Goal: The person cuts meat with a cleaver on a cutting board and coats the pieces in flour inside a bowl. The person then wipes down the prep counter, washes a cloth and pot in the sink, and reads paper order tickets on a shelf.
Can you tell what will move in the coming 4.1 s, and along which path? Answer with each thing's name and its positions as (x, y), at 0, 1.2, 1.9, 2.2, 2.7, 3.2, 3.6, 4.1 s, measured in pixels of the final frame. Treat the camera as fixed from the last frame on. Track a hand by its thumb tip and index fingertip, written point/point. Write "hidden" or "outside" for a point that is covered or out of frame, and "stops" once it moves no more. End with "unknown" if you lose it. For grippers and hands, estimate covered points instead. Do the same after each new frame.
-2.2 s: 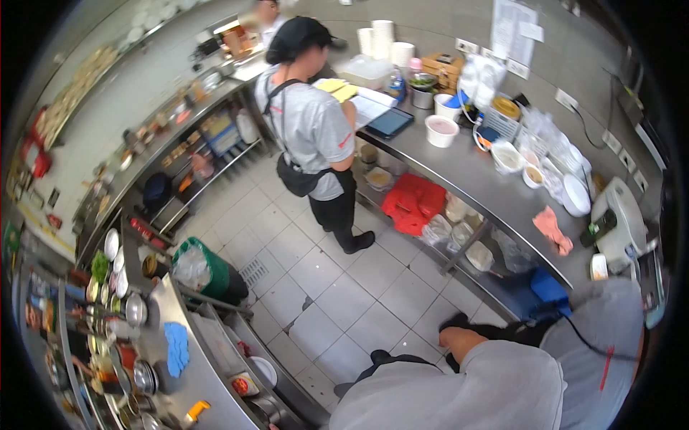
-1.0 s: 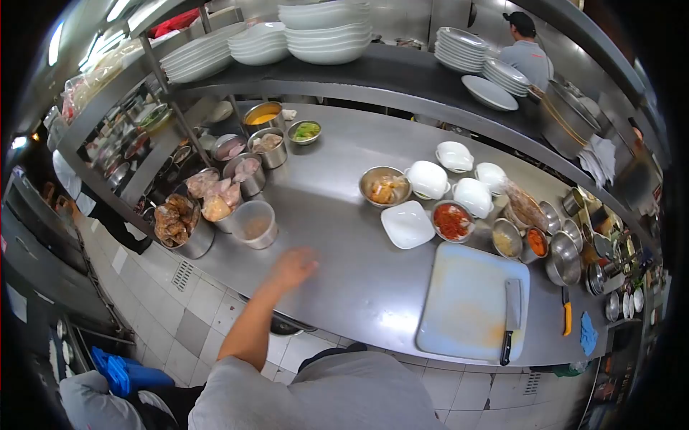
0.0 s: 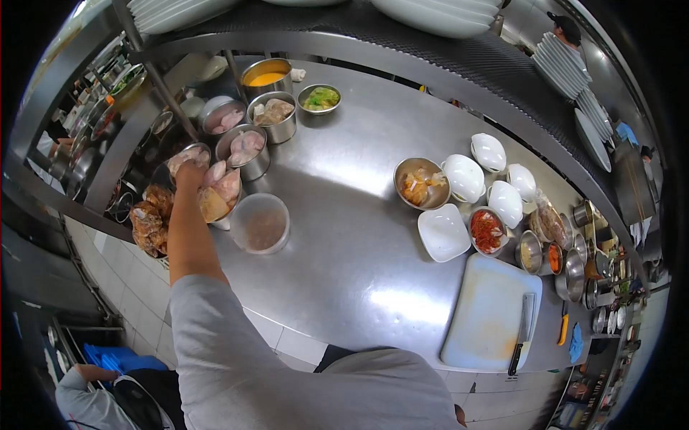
black-handled cleaver: (523, 330) (523, 330) (528, 333) (527, 338) (530, 390) (525, 399) (538, 367) (539, 345)
lump of raw meat slices: (189, 161) (366, 243) (512, 341) (500, 332) (524, 346) (536, 344) stops
left hand: (206, 163)/(193, 157) (362, 233)/(371, 224) (500, 346)/(512, 332) (486, 344)/(490, 337) (533, 342)/(532, 338) (541, 343)/(540, 340) stops
right hand: (445, 404)/(445, 402) (482, 402)/(487, 400) (525, 374)/(535, 359) (523, 378)/(533, 362) (523, 411)/(520, 413) (518, 420)/(514, 423) (535, 394)/(541, 388) (534, 375)/(545, 359)

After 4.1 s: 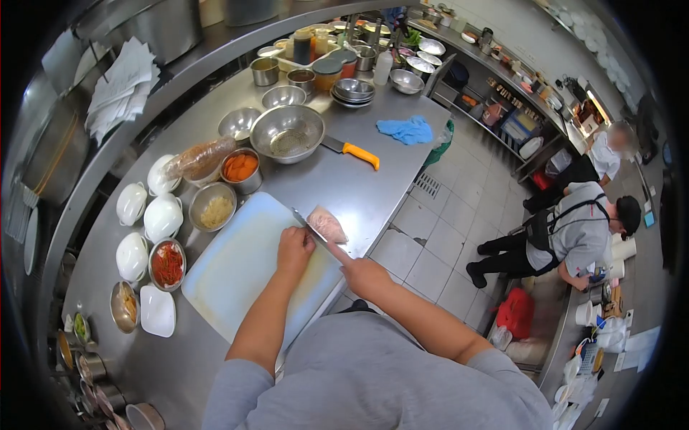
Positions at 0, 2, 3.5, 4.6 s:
black-handled cleaver: (319, 236) (298, 253) stops
left hand: (310, 238)/(308, 232) (455, 123)/(484, 138) (447, 166)/(427, 170) (351, 203)/(334, 206)
right hand: (345, 270)/(333, 244) (473, 224)/(468, 216) (432, 125)/(425, 117) (426, 133)/(418, 125)

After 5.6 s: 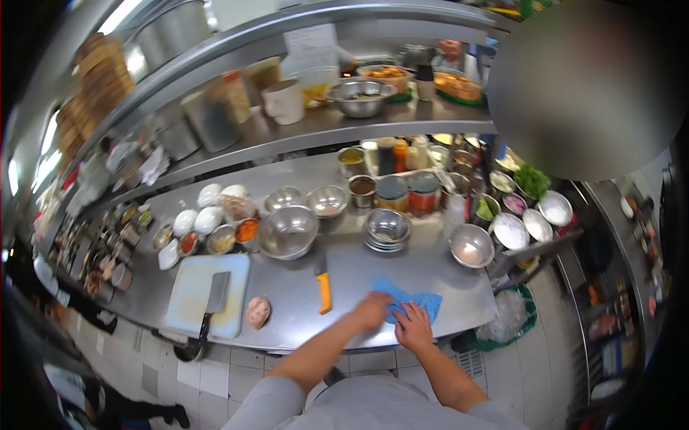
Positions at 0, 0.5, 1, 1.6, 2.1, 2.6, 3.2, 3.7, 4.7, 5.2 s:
lump of raw meat slices: (257, 312) (257, 312) (257, 312) (257, 312) (257, 312) (257, 312) (257, 312) (257, 309) (254, 307) (240, 303)
steel pot of flour: (174, 34) (174, 34) (181, 30) (153, 31) (247, 301) (288, 294) (289, 280) stops
small steel bowl: (386, 226) (386, 226) (386, 226) (386, 226) (386, 226) (386, 225) (416, 274) (351, 310) stops
left hand: (384, 310)/(389, 298) (345, 317)/(342, 308) (182, 33)/(180, 19) (151, 41)/(143, 34) (216, 324)/(203, 300) (281, 333)/(277, 320) (257, 373)/(243, 357) (254, 310)/(254, 310) (252, 295)/(255, 289) (231, 264)/(241, 264)
right hand: (399, 322)/(397, 310) (399, 324)/(398, 315) (400, 323)/(398, 314) (401, 323)/(400, 313) (401, 320)/(399, 311) (379, 242)/(383, 232) (416, 281)/(418, 280) (359, 332)/(363, 311) (371, 330)/(388, 308) (369, 331)/(388, 309)

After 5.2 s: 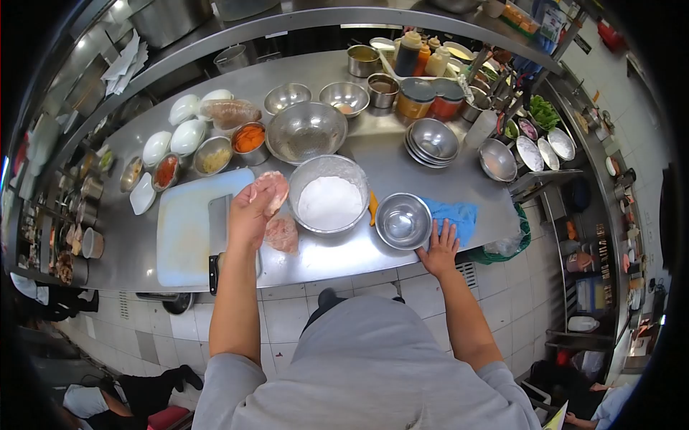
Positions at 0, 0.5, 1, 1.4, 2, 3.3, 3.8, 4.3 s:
raw meat slice: (269, 191) (344, 194) (340, 209) (350, 223) (344, 208) (342, 216) (335, 212) (333, 222)
left hand: (264, 180)/(275, 178) (338, 186)/(339, 173) (340, 202)/(344, 201) (348, 211)/(354, 205) (350, 211)/(353, 201) (339, 214)/(346, 211) (340, 209)/(337, 198) (342, 223)/(343, 206)
right hand: (419, 244)/(438, 219) (349, 198)/(346, 192) (345, 214)/(345, 190) (363, 218)/(360, 200) (353, 217)/(349, 204) (355, 210)/(352, 210) (345, 224)/(346, 209) (339, 228)/(343, 212)

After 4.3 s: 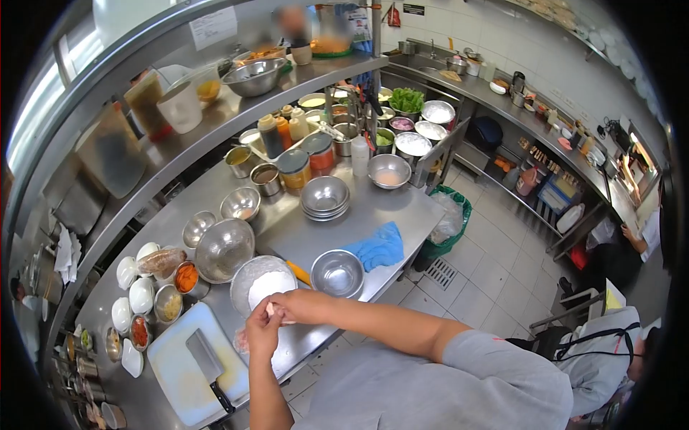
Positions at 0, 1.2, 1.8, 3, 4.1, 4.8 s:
raw meat slice: (272, 311) (257, 297) (250, 302) (252, 289) (275, 295) (273, 296)
left hand: (280, 307)/(274, 294) (245, 292)/(244, 279) (248, 302)/(245, 296) (241, 289)/(236, 273) (272, 295)/(271, 289) (279, 314)/(278, 306)
right hand: (278, 313)/(274, 300) (269, 281)/(268, 265) (257, 306)/(249, 299) (287, 309)/(282, 299) (297, 307)/(288, 303) (290, 310)/(282, 305)

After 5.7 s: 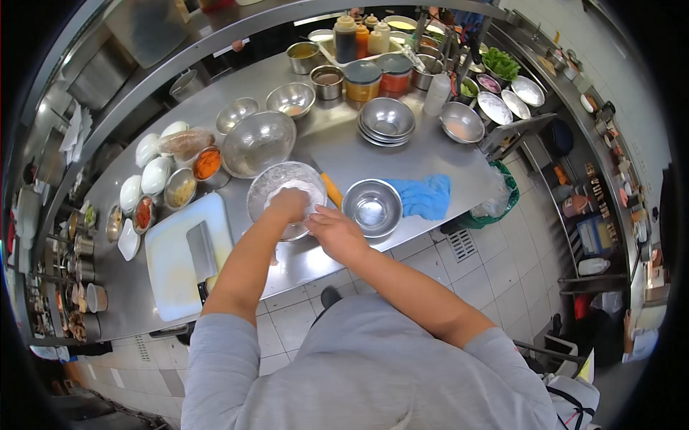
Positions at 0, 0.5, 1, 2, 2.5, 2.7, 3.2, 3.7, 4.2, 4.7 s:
raw meat slice: (298, 201) (285, 206) (286, 178) (371, 212) stops
raw meat slice: hidden hidden hidden hidden hidden (230, 233) (273, 206) (285, 205) (287, 205) (275, 208)
left hand: (299, 209)/(300, 198) (285, 200)/(282, 193) (283, 179)/(277, 166) (252, 246)/(252, 237) (253, 252)/(252, 240) (225, 235)/(228, 225) (260, 218)/(256, 182) (275, 193)/(278, 184) (277, 213)/(276, 197) (269, 213)/(273, 198)
right hand: (315, 230)/(310, 220) (319, 228)/(312, 216) (420, 228)/(421, 216) (342, 255)/(339, 246) (286, 274)/(285, 263) (287, 273)/(291, 264) (281, 202)/(282, 188) (304, 203)/(306, 180) (292, 199)/(286, 194) (281, 213)/(276, 204)

